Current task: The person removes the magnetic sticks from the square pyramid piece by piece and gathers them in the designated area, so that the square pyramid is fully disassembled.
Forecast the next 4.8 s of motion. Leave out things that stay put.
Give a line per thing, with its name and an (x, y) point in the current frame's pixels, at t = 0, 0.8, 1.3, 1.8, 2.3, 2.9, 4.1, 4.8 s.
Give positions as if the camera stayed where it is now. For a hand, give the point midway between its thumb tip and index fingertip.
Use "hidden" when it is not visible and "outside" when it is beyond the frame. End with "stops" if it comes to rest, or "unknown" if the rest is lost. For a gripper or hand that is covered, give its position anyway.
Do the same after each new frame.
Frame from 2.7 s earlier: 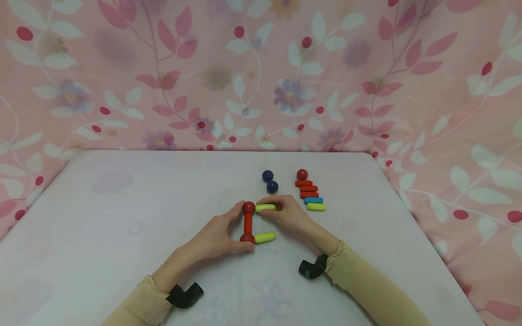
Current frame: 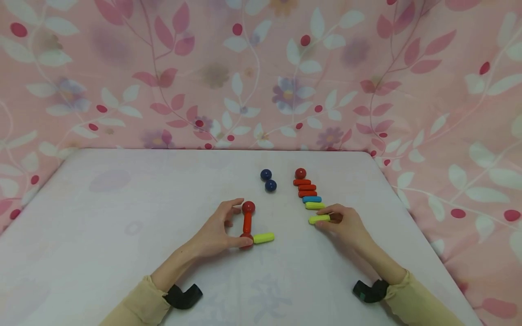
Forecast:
yellow-green magnetic stick: (263, 238) (263, 238) (263, 238) (262, 235) (262, 235) (270, 224) (287, 212) (295, 210)
right hand: (316, 220) (316, 211) (254, 246) (250, 243) (251, 244) (257, 230) (284, 214) (291, 212)

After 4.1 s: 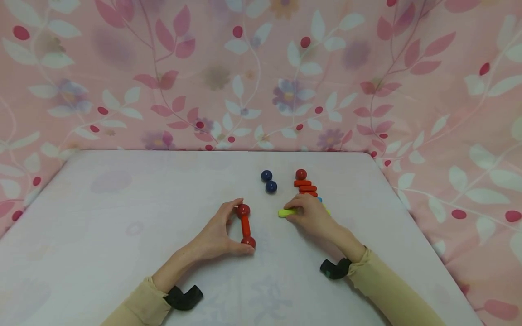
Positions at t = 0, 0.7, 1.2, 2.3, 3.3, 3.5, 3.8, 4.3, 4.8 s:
yellow-green magnetic stick: (288, 213) (295, 211) (296, 210) (300, 211) hidden hidden hidden hidden hidden
red magnetic ball: hidden (245, 210) (245, 211) (249, 210) (274, 216) (275, 219) (278, 225) stops
red magnetic stick: hidden (246, 227) (247, 227) (249, 228) (259, 226) stops
red magnetic ball: hidden (249, 243) (248, 243) (249, 243) (245, 234) (244, 232) (242, 229) stops
right hand: (284, 215) (291, 213) (292, 211) (245, 212) (270, 218) (270, 220) (271, 226) stops

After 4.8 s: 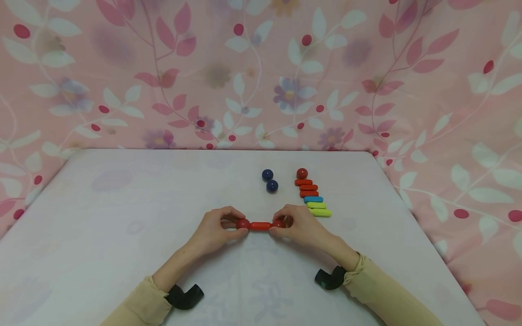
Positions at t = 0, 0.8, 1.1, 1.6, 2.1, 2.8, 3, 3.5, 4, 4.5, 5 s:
red magnetic ball: (277, 225) (278, 225) (278, 223) (281, 219) (277, 199) (271, 198) stops
right hand: (270, 229) (270, 228) (271, 226) (274, 221) (271, 201) (268, 198) (267, 198) (268, 198) (269, 199) (274, 195) (260, 222)

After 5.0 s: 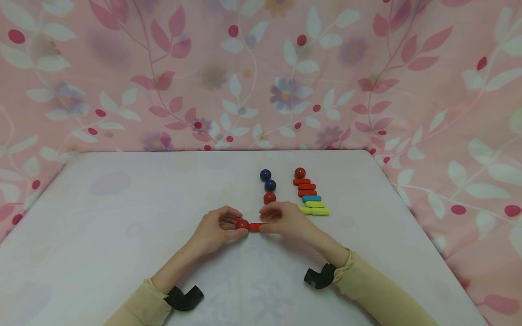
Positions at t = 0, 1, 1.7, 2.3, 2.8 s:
red magnetic stick: (259, 227) (262, 230) (296, 225) stops
right hand: (258, 223) (256, 233) (291, 227) (290, 228) (292, 224)

